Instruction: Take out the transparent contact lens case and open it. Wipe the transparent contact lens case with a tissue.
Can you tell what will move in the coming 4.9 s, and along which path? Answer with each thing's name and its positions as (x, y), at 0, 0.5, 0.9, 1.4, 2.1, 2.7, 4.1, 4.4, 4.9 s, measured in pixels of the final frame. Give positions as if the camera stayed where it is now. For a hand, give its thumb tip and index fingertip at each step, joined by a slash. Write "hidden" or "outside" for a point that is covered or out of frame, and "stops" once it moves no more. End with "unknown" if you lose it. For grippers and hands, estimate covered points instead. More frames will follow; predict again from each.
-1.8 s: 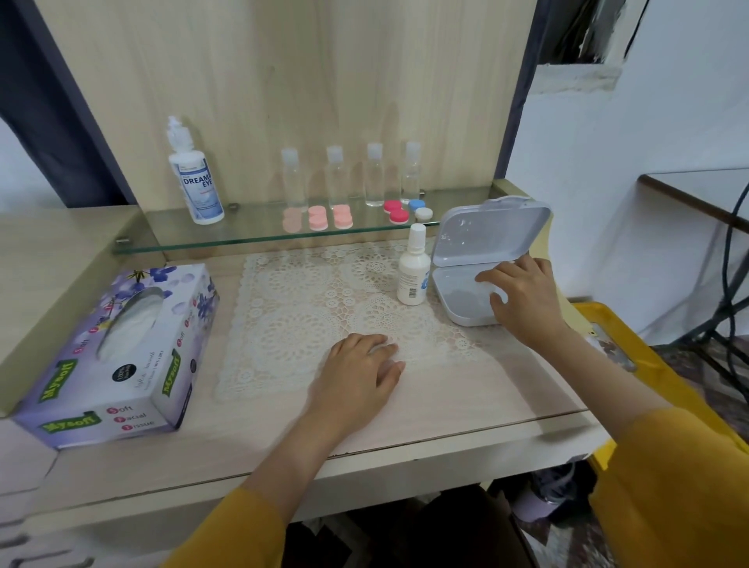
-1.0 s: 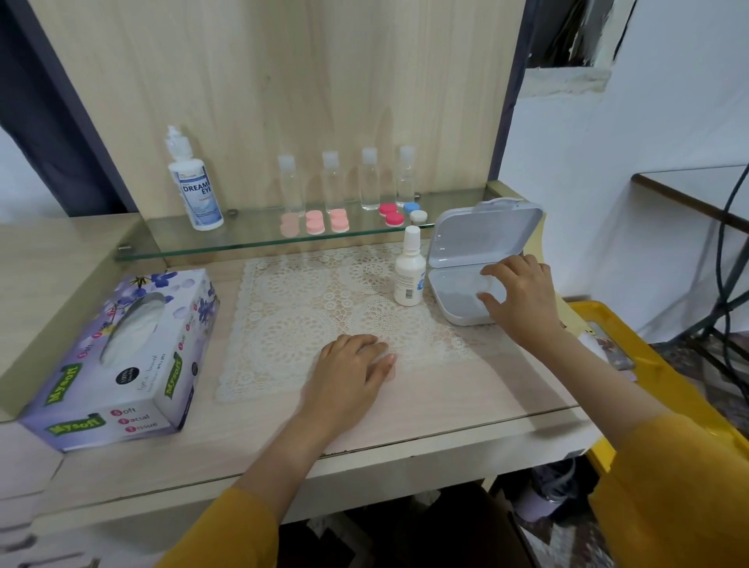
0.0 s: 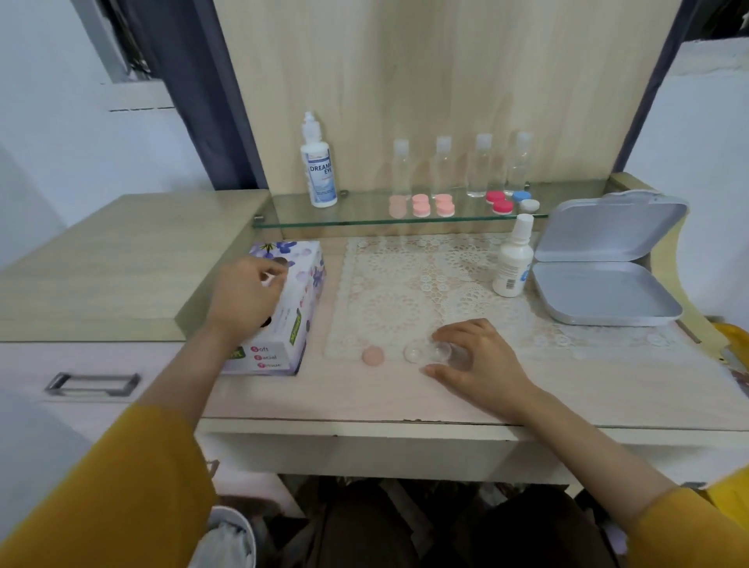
transparent contact lens case: (426, 353) (425, 358) (424, 358) (424, 359) (425, 357) (430, 348) (440, 347) stops
white tissue: hidden (277, 277) (277, 275) (272, 266) (336, 282) (372, 316) (420, 364) (426, 363) (427, 351)
left hand: (279, 270)/(282, 266) (271, 281)/(273, 270) (269, 281)/(271, 285) (261, 240)/(261, 241) (312, 259)/(337, 262) (372, 299)/(382, 295) (427, 355)/(422, 345) (425, 350)/(424, 349) (420, 351)/(426, 344)
right hand: (421, 363)/(430, 334) (417, 366)/(428, 340) (421, 366)/(425, 341) (418, 371)/(425, 340) (425, 363)/(426, 342) (443, 351)/(445, 330) (447, 356)/(443, 345) stops

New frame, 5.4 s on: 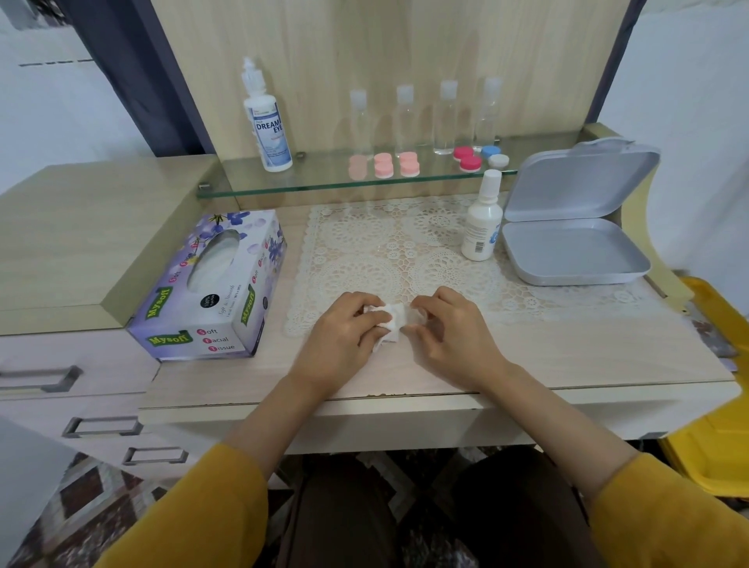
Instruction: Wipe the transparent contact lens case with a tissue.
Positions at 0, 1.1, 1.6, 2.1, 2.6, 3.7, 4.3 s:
white tissue: (390, 322) (390, 322) (390, 324) (388, 322) (368, 314) (411, 302) (458, 291)
left hand: (382, 320)/(384, 318) (383, 325)/(391, 319) (375, 320)/(381, 324) (382, 321)/(387, 300) (352, 319)/(357, 301) (412, 311)/(405, 280) (405, 325)/(397, 288)
right hand: (407, 327)/(410, 311) (408, 326)/(410, 312) (408, 328)/(405, 311) (407, 326)/(410, 303) (414, 328)/(415, 310) (407, 307)/(426, 302) (453, 291)/(455, 288)

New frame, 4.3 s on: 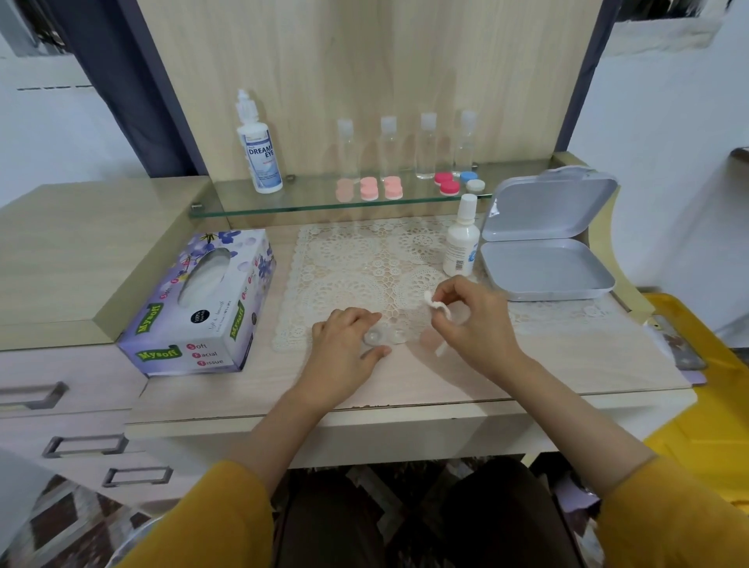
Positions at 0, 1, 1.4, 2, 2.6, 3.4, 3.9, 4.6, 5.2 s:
transparent contact lens case: (383, 336) (380, 338) (382, 336) (380, 337) (378, 338) (380, 337) (373, 323) (374, 312) (399, 309)
white tissue: (438, 306) (412, 342) (418, 333) (407, 339) (411, 342) (411, 342) (419, 333) (404, 323) (389, 333)
left hand: (389, 339)/(381, 304) (383, 351)/(374, 333) (384, 352)/(375, 332) (384, 350)/(375, 331) (385, 350)/(376, 331) (384, 351)/(377, 333) (366, 330)/(357, 307) (389, 333)/(378, 305) (370, 322)/(371, 309)
right hand: (433, 306)/(435, 304) (396, 341)/(395, 339) (409, 321)/(408, 324) (397, 337)/(397, 339) (399, 336)/(400, 339) (398, 334)/(399, 342) (412, 331)/(405, 312) (389, 324)/(389, 304) (405, 309)/(398, 290)

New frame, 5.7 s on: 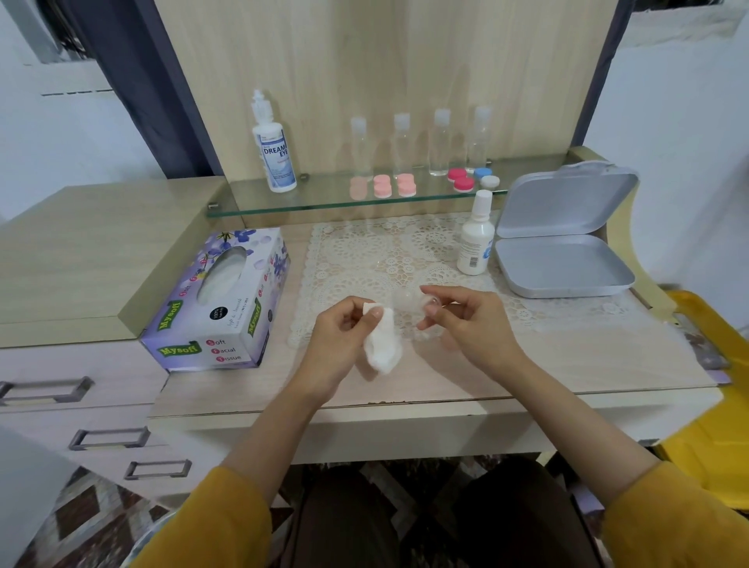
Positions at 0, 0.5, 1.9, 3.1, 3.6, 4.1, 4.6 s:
transparent contact lens case: (414, 303) (412, 317) (404, 324) (388, 312) (390, 319) (387, 317) (383, 319)
white tissue: (382, 338) (391, 346) (384, 349) (432, 333) (421, 338) (417, 340) (408, 342)
left hand: (380, 311)/(386, 315) (405, 323)/(400, 298) (387, 320)/(394, 309) (384, 308)/(378, 288) (390, 318)/(392, 297) (382, 312)/(386, 294) (384, 317)/(387, 299)
right hand: (427, 307)/(419, 288) (421, 320)/(411, 311) (414, 323)/(404, 310) (427, 314)/(424, 325) (408, 324)/(407, 307) (405, 328)/(401, 305) (394, 327)/(402, 314)

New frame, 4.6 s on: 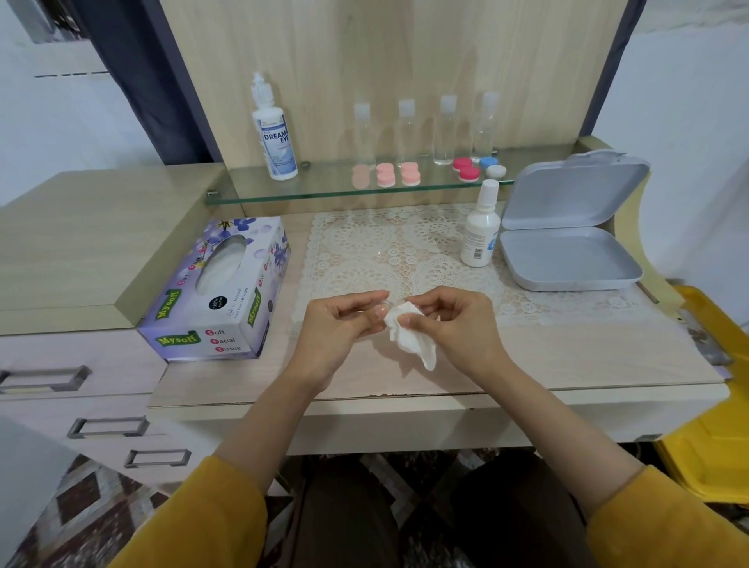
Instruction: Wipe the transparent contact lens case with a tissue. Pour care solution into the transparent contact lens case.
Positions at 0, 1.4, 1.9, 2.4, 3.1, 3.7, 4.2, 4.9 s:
transparent contact lens case: (386, 310) (405, 319) (397, 323) stops
white tissue: (411, 334) (448, 322) (417, 333) (199, 489) (184, 533) (184, 559) (184, 559) hidden
left hand: (386, 308)/(390, 290) (393, 328)/(395, 308) (379, 324)/(374, 303) (94, 540)/(100, 532) outside outside (36, 545)/(50, 531) (311, 351)/(312, 337)
right hand: (397, 319)/(405, 305) (442, 299)/(444, 303) (416, 313)/(407, 310) (159, 487)/(150, 479) (155, 526)/(170, 527) (126, 547)/(148, 518) (71, 511)/(92, 480) (379, 322)/(383, 307)

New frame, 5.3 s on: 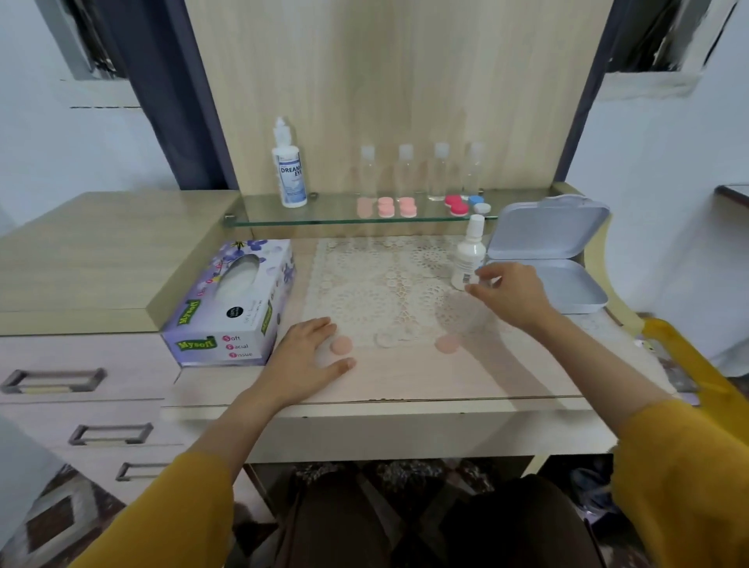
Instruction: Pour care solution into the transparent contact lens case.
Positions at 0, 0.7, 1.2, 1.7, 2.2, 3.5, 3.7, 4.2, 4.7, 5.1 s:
small white care solution bottle: (468, 263) (465, 269) (464, 307) (464, 307) (464, 308) (432, 312) (429, 314) (422, 314) stops
small white bottle cap: (475, 226) (472, 233) (473, 266) (475, 263) (468, 252) (334, 314) stops
left hand: (358, 361)/(338, 320) (354, 356)/(340, 318) (373, 285)/(382, 275) (485, 264)/(489, 253) (490, 256)/(464, 255) (397, 345)/(387, 322) stops
right hand: (467, 283)/(476, 278) (457, 265)/(471, 244) (457, 311)/(464, 285) (454, 319)/(461, 291) (452, 321)/(461, 290) (446, 324)/(427, 291) (443, 320)/(421, 292) (439, 309)/(411, 285) (437, 304)/(408, 282) (434, 306)/(408, 283)

